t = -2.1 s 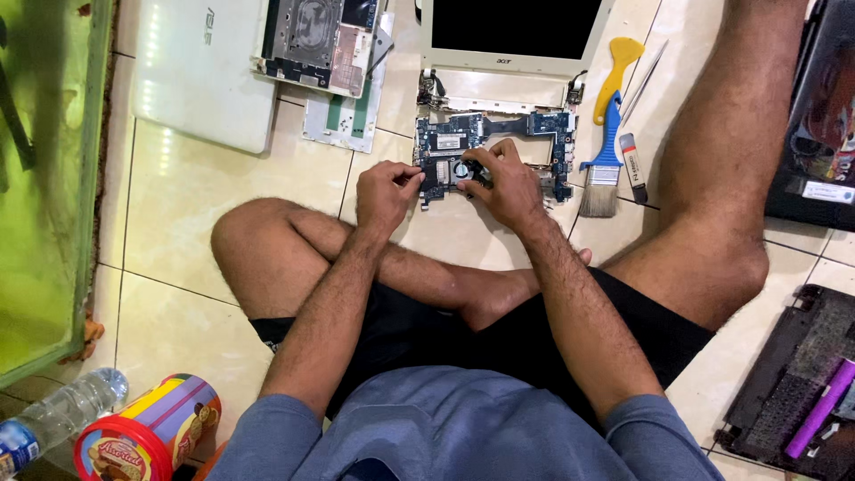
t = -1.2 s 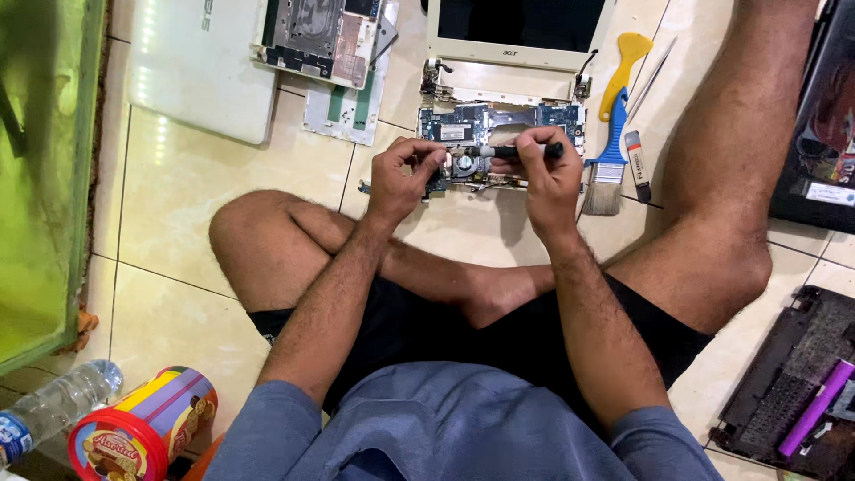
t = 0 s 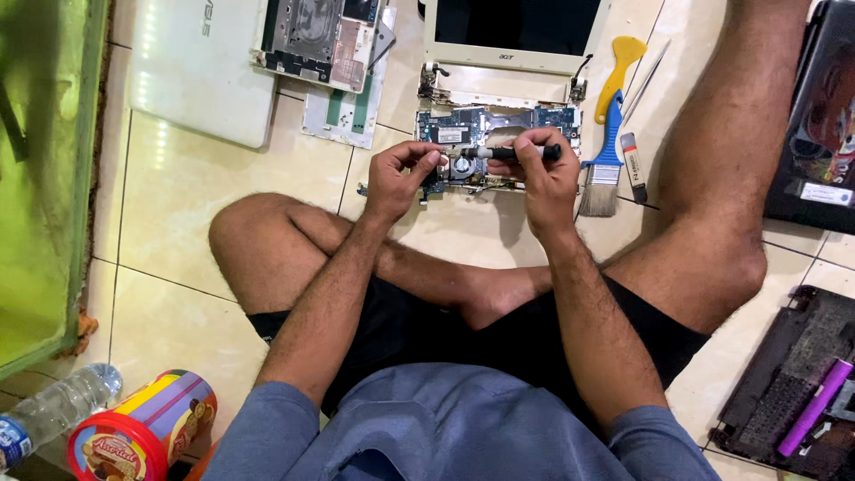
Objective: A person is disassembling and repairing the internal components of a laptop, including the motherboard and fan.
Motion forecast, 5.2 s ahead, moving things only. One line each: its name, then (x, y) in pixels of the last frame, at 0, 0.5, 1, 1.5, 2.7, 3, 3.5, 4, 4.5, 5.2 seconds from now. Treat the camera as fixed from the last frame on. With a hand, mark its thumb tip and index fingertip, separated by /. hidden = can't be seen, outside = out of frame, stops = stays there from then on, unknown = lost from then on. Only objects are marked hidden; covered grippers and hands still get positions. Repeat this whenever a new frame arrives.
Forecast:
black and silver precision screwdriver: (508, 154) (514, 145) (511, 146) (509, 146) (494, 151) (489, 151) (506, 147) (509, 147) (495, 149) (493, 149)
left hand: (440, 153)/(445, 147) (444, 154)/(450, 150) (441, 150)/(445, 142) (438, 152)/(444, 145) (447, 190)/(458, 177) (448, 188)/(459, 176) (451, 189)/(462, 178) (452, 190)/(461, 182) (443, 183)/(413, 158) (420, 176)/(419, 161)
right hand: (524, 138)/(521, 143) (507, 146)/(537, 127) (511, 144)/(541, 130) (502, 146)/(531, 131) (485, 149)/(496, 139) (483, 150)/(495, 139) (497, 144)/(515, 135) (504, 143)/(528, 131) (499, 143)/(520, 134) (498, 143)/(515, 139)

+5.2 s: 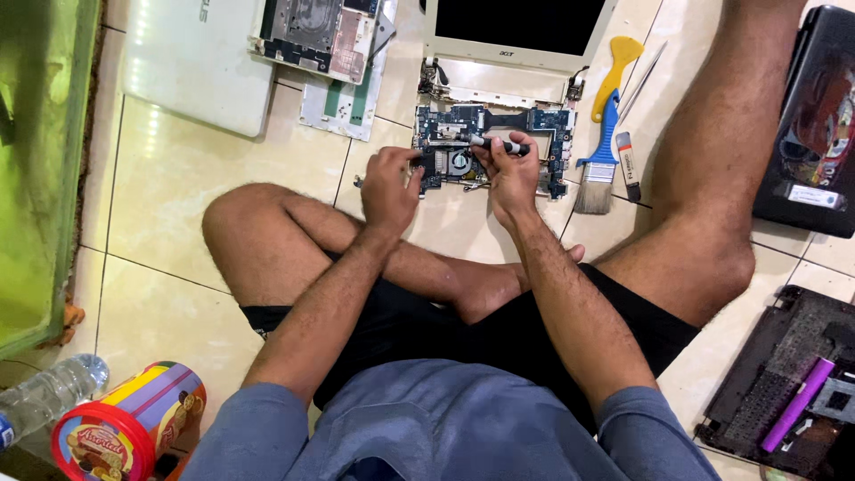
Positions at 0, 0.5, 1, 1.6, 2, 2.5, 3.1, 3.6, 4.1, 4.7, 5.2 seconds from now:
black and silver precision screwdriver: (493, 143) (495, 143) (502, 134) (481, 144) (474, 145) (460, 144) (459, 145) (461, 148) (468, 174) (460, 177) hidden
left hand: (420, 168)/(419, 152) (445, 182)/(453, 167) (444, 184)/(453, 167) (443, 188)/(454, 166) (443, 190)/(454, 168) (446, 190)/(453, 167) (445, 189)/(455, 168) (439, 192)/(454, 169) (443, 190)/(454, 163) (444, 190)/(455, 162) (405, 141)/(408, 122)
right hand: (498, 137)/(515, 134) (500, 136)/(516, 135) (493, 131)/(522, 116) (474, 145)/(485, 134) (469, 149)/(472, 139) (464, 141)/(469, 137) (476, 148)/(449, 112) (461, 148)/(457, 125) (468, 170)/(474, 173) (461, 178)/(464, 178) (456, 191)/(438, 176)

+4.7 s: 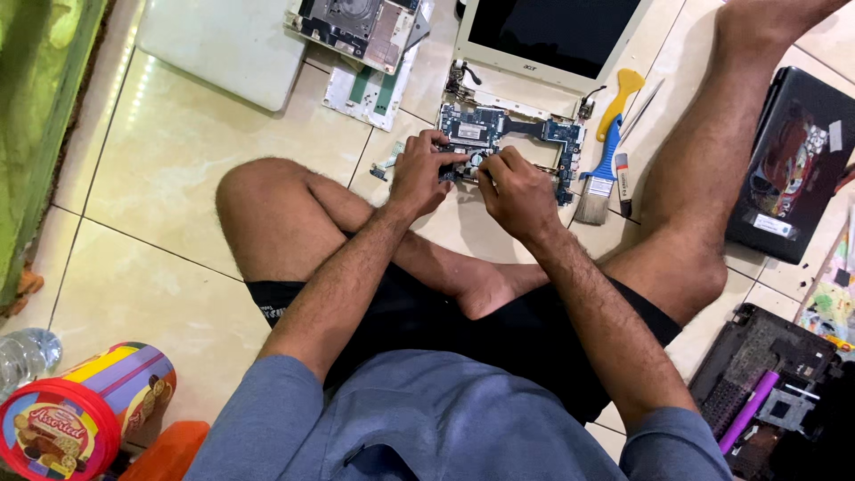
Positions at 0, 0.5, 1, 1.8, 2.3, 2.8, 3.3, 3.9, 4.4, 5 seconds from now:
black and silver precision screwdriver: (480, 171) hidden hidden (490, 157) (522, 142) (513, 143) hidden hidden (487, 132) (526, 146)
left hand: (451, 186)/(466, 161) (421, 134)/(426, 116) (367, 114)/(374, 105) (391, 96)/(393, 102) (465, 174)/(455, 178) (463, 169)/(453, 176) (461, 161)/(451, 176) (458, 158)/(453, 166) (461, 157)/(455, 162) (458, 138)/(459, 140)
right hand: (480, 172)/(483, 172) (472, 184)/(456, 168) (466, 167)/(459, 145) (487, 163)/(492, 134) (514, 144)/(527, 130) (507, 146)/(513, 135) (477, 143)/(477, 140) (477, 147)/(471, 119) (481, 143)/(485, 99) (525, 144)/(552, 131)

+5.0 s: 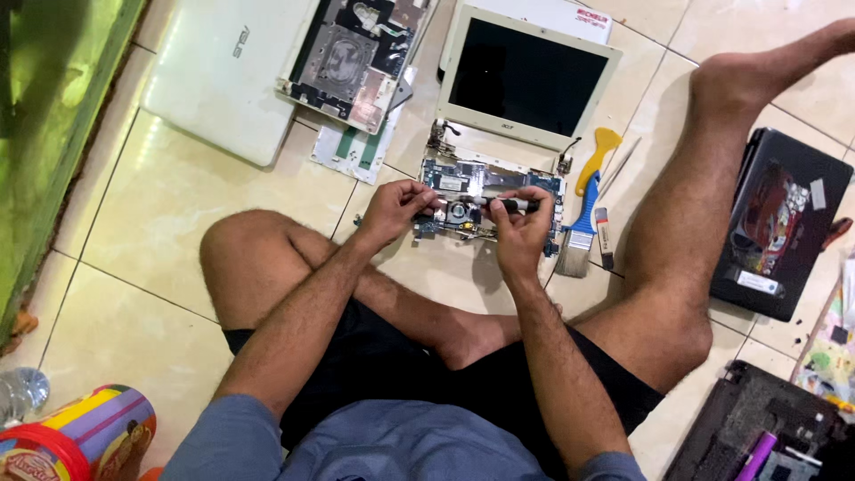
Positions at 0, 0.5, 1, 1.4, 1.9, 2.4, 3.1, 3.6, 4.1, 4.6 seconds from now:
black and silver precision screwdriver: (501, 203) (496, 201) (476, 192) (460, 195) (441, 194) hidden hidden hidden hidden hidden
left hand: (436, 193)/(438, 194) (435, 192)/(435, 193) (424, 214)/(413, 205) (422, 213)/(412, 204) (422, 212)/(413, 205) (421, 214)/(413, 205) (420, 216)/(409, 193) (422, 216)/(408, 194) (430, 220)/(411, 194) (430, 222)/(411, 192)
right hand: (500, 202)/(526, 190) (489, 201)/(515, 195) (465, 194)/(475, 182) (450, 197)/(455, 186) (431, 198)/(435, 189) (434, 197)/(427, 191) (435, 197)/(425, 185) (433, 198)/(420, 182) (423, 209)/(396, 167) (446, 212)/(447, 200)

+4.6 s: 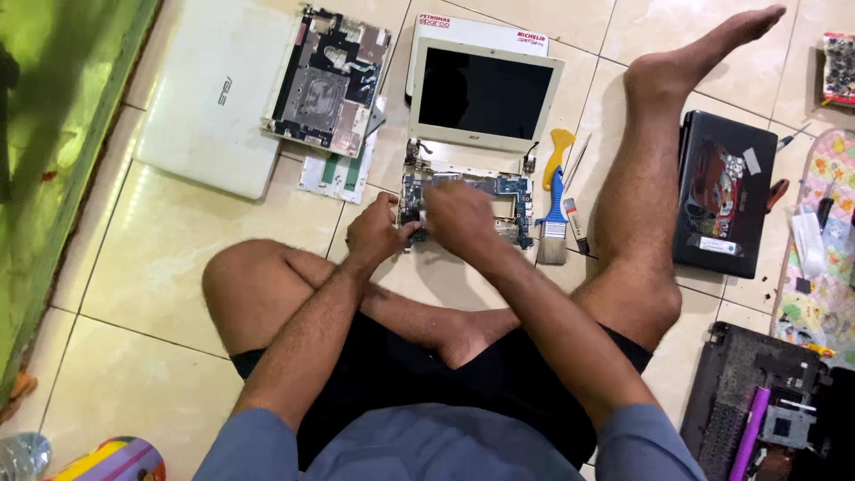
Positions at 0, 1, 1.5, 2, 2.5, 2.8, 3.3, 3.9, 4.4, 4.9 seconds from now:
blue laptop motherboard with fan: (478, 191) (477, 196) (489, 189) (480, 179) (445, 202) (466, 219) (478, 215) stops
left hand: (416, 228)/(395, 204) (418, 219)/(406, 189) (398, 209)/(421, 176) (388, 189)/(394, 181) (354, 195)/(362, 201) (382, 198)/(384, 209) (410, 192)/(407, 206) (402, 187)/(405, 200) stops
right hand: (430, 216)/(429, 205) (455, 228)/(461, 205) (463, 218)/(468, 192) (478, 205)/(477, 197) (522, 223)/(515, 206) (545, 214)/(531, 198) (537, 219)/(531, 208) (529, 225)/(535, 206) stops

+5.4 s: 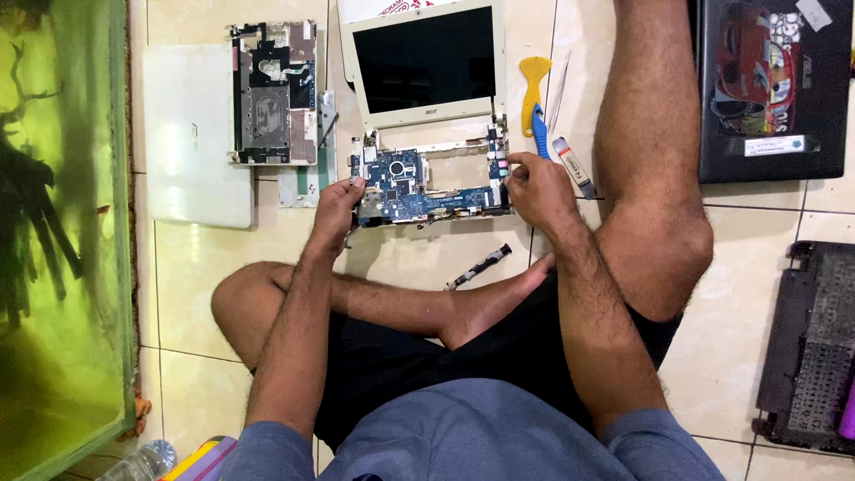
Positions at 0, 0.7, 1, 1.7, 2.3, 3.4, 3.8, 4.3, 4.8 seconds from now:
left hand: (360, 180)/(369, 193) (360, 180)/(367, 193) (361, 182)/(367, 196) (371, 192)/(367, 183) (380, 200)/(374, 192) (371, 173)/(373, 162) (371, 168)/(373, 165) stops
right hand: (510, 180)/(508, 160) (511, 181)/(505, 163) (510, 182)/(504, 167) (513, 182)/(512, 160) (512, 184)/(515, 163) (418, 213)/(410, 178) stops

